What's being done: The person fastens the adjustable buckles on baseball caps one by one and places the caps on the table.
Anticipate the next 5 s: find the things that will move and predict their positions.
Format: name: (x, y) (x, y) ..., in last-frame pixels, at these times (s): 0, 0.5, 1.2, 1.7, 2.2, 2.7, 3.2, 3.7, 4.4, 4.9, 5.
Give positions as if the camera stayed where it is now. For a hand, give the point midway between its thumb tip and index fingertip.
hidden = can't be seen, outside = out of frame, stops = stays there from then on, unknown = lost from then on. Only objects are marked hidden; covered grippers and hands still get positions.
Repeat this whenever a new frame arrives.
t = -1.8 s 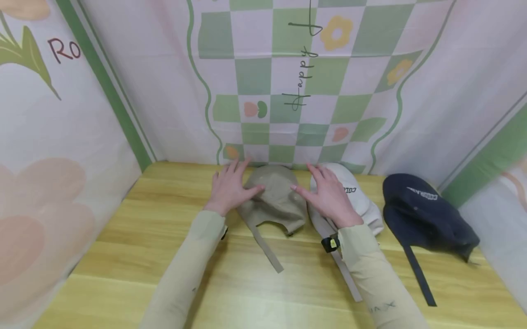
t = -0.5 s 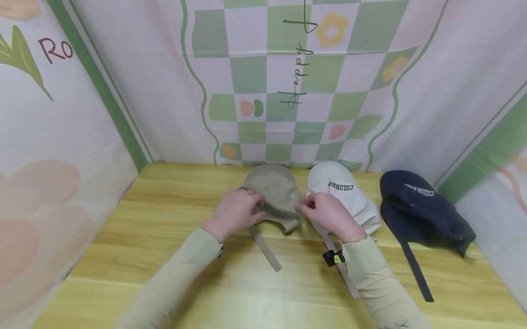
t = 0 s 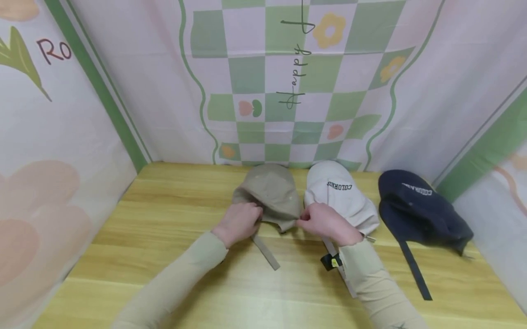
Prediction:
khaki baseball cap: (268, 194) (269, 193) (269, 185) (270, 174) (271, 171) (273, 169) (274, 166) (273, 166) stops
left hand: (268, 221) (264, 207) (255, 205) (252, 181) (258, 184) (259, 179) (260, 168) (260, 172) (260, 168) stops
right hand: (313, 225) (312, 219) (308, 194) (307, 189) (308, 187) (310, 183) (310, 188) (304, 188) (294, 201) stops

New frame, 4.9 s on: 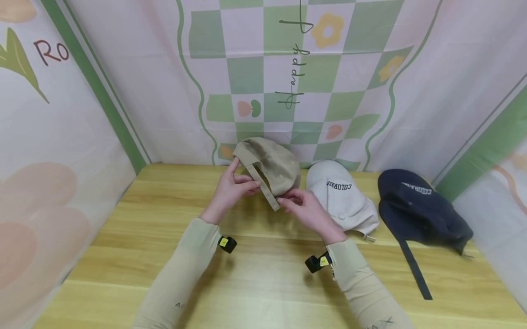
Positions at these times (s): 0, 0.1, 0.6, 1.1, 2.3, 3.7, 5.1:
left hand: (260, 167) (260, 167) (260, 166) (265, 168) (273, 172) (270, 177) (272, 181)
right hand: (290, 201) (289, 201) (288, 205) (286, 205) (297, 188) (293, 180) (290, 181)

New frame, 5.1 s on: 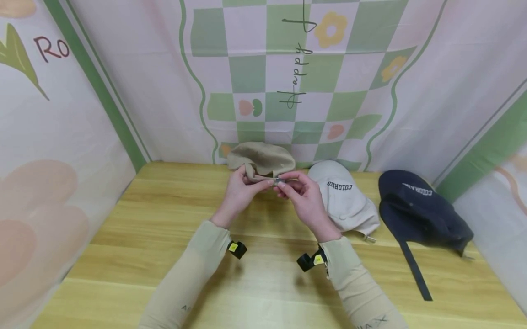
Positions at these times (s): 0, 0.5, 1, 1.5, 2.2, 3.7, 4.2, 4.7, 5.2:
left hand: (273, 181) (283, 179) (282, 178) (284, 179) (278, 178) (278, 176) (280, 178) (282, 179) (277, 171)

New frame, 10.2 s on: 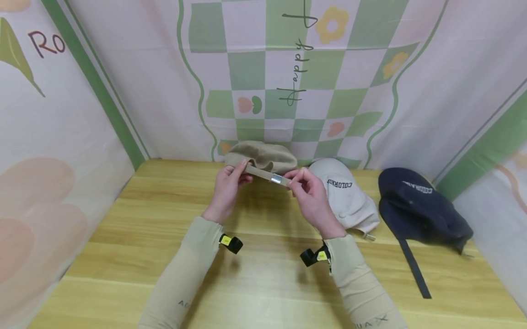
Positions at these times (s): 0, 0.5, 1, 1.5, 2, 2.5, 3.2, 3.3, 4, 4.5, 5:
left hand: (260, 163) (262, 163) (267, 165) (267, 166) (266, 165) (266, 165) (268, 168) stops
right hand: (302, 184) (293, 183) (294, 185) (296, 180) (294, 180) (292, 180) (293, 182) (295, 183) (297, 194) (283, 191) (289, 182)

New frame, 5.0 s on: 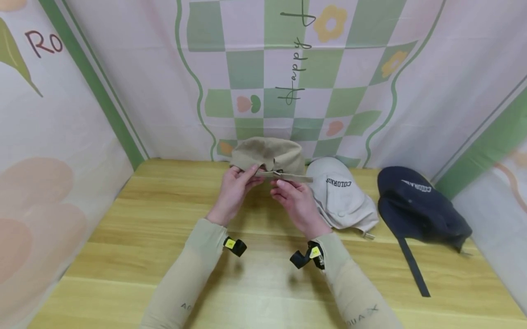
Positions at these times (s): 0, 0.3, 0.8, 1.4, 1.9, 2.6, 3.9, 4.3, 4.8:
left hand: (269, 166) (271, 168) (269, 165) (269, 166) (267, 164) (247, 155) (241, 159) (249, 159) (247, 154)
right hand: (288, 181) (288, 178) (289, 181) (291, 179) (293, 174) (295, 182) (300, 174) (305, 170) (306, 169)

